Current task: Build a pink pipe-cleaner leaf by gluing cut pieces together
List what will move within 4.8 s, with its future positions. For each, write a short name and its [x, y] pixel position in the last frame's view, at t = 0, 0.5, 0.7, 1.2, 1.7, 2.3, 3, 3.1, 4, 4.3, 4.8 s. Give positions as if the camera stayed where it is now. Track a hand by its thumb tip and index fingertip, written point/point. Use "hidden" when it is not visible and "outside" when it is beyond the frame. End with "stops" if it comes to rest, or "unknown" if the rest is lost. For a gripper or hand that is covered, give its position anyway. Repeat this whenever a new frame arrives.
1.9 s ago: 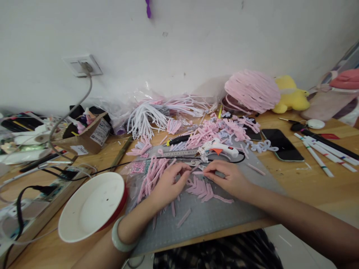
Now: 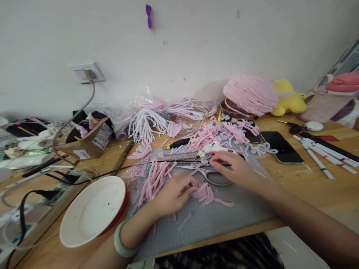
white hot glue gun with orange trigger: [215, 152] [217, 134] [233, 133] [232, 168] [229, 175] [230, 177] [222, 151] [218, 145] [217, 148] stops
short pink pipe-cleaner piece: hidden hidden hidden hidden hidden hidden [205, 205] [205, 205] [214, 192] [215, 193] [217, 195]
left hand: [196, 188]/[197, 191] [198, 197]/[203, 199] [198, 200]/[204, 201] [200, 206]/[208, 206] [199, 206]/[209, 206] [201, 206]/[207, 207] [201, 205]/[200, 209] [203, 205]/[201, 210] [211, 199]/[213, 197] [212, 200]/[215, 198] [214, 204]/[215, 201]
right hand: [212, 166]/[210, 166] [225, 144]/[222, 143] [233, 144]/[230, 136] [230, 169]/[224, 157] [231, 172]/[226, 170] [232, 170]/[226, 168] [224, 160]/[228, 152] [220, 157]/[227, 153] [215, 182]/[214, 186] [215, 186]/[214, 188] [217, 188]/[214, 187]

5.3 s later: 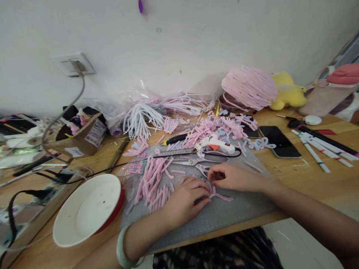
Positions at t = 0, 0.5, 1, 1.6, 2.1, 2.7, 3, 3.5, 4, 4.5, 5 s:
white hot glue gun with orange trigger: [215, 144] [215, 144] [215, 144] [215, 144] [215, 144] [215, 144] [215, 144] [215, 144] [215, 144] [214, 144] [222, 132]
pink pipe-cleaner leaf: [210, 191] [210, 191] [210, 191] [210, 191] [210, 191] [202, 190] [191, 187] [189, 186] [188, 185] [193, 188] [193, 188]
short pink pipe-cleaner piece: [213, 191] [213, 191] [214, 193] [214, 194] [214, 195] [212, 195] [203, 191] [201, 190] [201, 190] hidden hidden
left hand: [211, 200]/[213, 199] [210, 202]/[210, 202] [210, 204]/[210, 202] [209, 201]/[210, 201] [210, 204]/[211, 203] [191, 182]/[193, 180] [176, 176]/[188, 174] [183, 179]/[183, 181] [169, 165]/[172, 164] [191, 185]/[195, 183] [189, 188]/[193, 189]
right hand: [214, 183]/[211, 184] [215, 183]/[210, 187] [215, 183]/[212, 189] [215, 184]/[212, 191] [214, 187]/[212, 193] [232, 203]/[232, 203] [220, 198]/[221, 201] [218, 198]/[220, 201] [217, 198]/[220, 200] [224, 146]/[221, 141] [228, 142]/[224, 137]

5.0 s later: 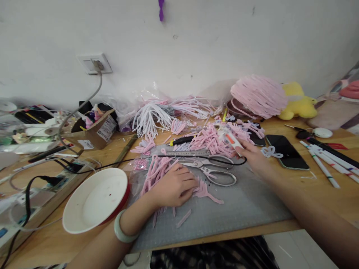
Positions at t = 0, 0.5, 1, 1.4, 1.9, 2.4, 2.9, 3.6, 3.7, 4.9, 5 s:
white hot glue gun with orange trigger: [229, 137] [235, 141] [227, 165] [226, 172] [224, 174] [228, 173] [223, 148] [222, 151] stops
short pink pipe-cleaner piece: [174, 211] [174, 208] [174, 206] [188, 192] [192, 193] [196, 194] [200, 194] [210, 194] stops
left hand: [193, 189]/[197, 190] [189, 222]/[184, 211] [170, 201]/[174, 204] [181, 195]/[186, 198] [188, 198]/[196, 201] [187, 198]/[193, 200] [195, 197]/[197, 199] [206, 197]/[206, 195] [203, 194]/[205, 194] [205, 197]/[206, 195] [205, 197]/[205, 197]
right hand: [234, 147]/[230, 142] [231, 159]/[233, 146] [229, 167]/[232, 159] [232, 170]/[232, 164] [231, 171]/[229, 164] [233, 171]/[232, 164] [226, 156]/[227, 151] [215, 195]/[210, 197] [216, 191]/[212, 192] [218, 183]/[208, 191] [217, 183]/[210, 193]

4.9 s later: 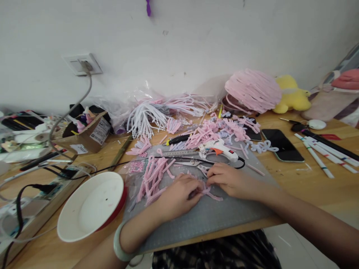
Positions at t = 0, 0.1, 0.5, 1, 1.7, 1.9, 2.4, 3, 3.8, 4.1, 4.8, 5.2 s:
white hot glue gun with orange trigger: [218, 148] [218, 148] [218, 148] [218, 148] [218, 148] [218, 148] [218, 148] [218, 137] [228, 166] [226, 169] [227, 171] [229, 171]
short pink pipe-cleaner piece: [179, 214] [179, 214] [179, 214] [179, 214] [179, 214] [179, 214] [179, 214] [189, 207] hidden hidden hidden hidden
left hand: [202, 195]/[204, 193] [202, 195]/[202, 196] [202, 196]/[202, 197] [203, 199]/[203, 199] [204, 198]/[206, 199] [204, 199]/[205, 200] [189, 191]/[185, 192] [183, 209]/[184, 212] [194, 196]/[201, 195] stops
right hand: [215, 181]/[206, 189] [214, 181]/[207, 191] [211, 182]/[205, 189] [213, 183]/[207, 187] [210, 185]/[207, 187] [210, 186]/[208, 188] [221, 162]/[212, 161] [228, 147]/[225, 139] [235, 165]/[233, 162] [233, 168]/[235, 166] [233, 168]/[233, 167] [236, 167]/[235, 165]

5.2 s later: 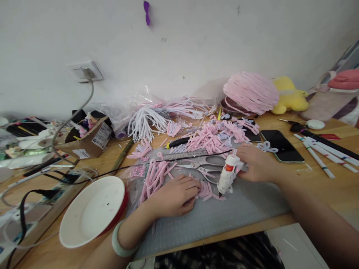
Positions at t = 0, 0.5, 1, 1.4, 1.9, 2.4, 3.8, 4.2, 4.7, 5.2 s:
white hot glue gun with orange trigger: [229, 173] [217, 149] [218, 155] stops
short pink pipe-cleaner piece: hidden [198, 191] [206, 199] [202, 190] [203, 189] [208, 204] [214, 194] stops
left hand: [195, 200]/[201, 200] [195, 194]/[195, 198] [207, 204]/[199, 197] [200, 197]/[201, 187] [199, 191]/[202, 191] [203, 199]/[208, 207] [212, 202]/[213, 199] [213, 203]/[213, 202] stops
right hand: [236, 169]/[235, 167] [219, 158]/[224, 156] [216, 215]/[208, 197] [213, 192]/[206, 190] [208, 191]/[205, 191] [214, 205]/[210, 211] [219, 184]/[214, 190] stops

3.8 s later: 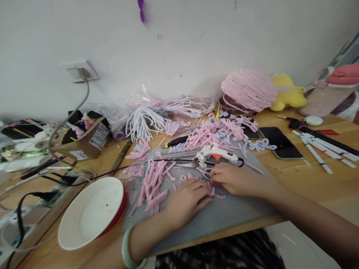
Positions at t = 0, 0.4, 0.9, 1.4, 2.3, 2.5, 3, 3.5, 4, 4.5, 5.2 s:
pink pipe-cleaner leaf: [205, 186] [205, 186] [205, 186] [205, 186] [197, 188] [196, 165] [192, 169] [202, 183] [203, 192] [201, 202] [202, 200]
short pink pipe-cleaner piece: hidden hidden hidden hidden [208, 191] [209, 171] [208, 184] [206, 201] hidden hidden hidden
short pink pipe-cleaner piece: [213, 192] [213, 192] [213, 193] [214, 194] [212, 192] [213, 174] [202, 184] [208, 204] [205, 212] [204, 226] [206, 223]
left hand: [211, 200]/[212, 197] [212, 202]/[212, 200] [213, 201]/[213, 202] [212, 202]/[213, 202] [179, 171]/[183, 168] [162, 165]/[157, 158] [189, 169]/[187, 173] [197, 180]/[194, 183] [202, 185]/[201, 183] [204, 185]/[200, 189] [203, 183]/[199, 188]
right hand: [218, 182]/[213, 189] [217, 182]/[213, 190] [218, 183]/[214, 190] [216, 184]/[213, 190] [227, 193]/[227, 196] [223, 180]/[225, 184] [207, 195]/[208, 195] [212, 170]/[215, 180] [207, 179]/[214, 183] [208, 184]/[204, 184] [208, 175]/[204, 178]

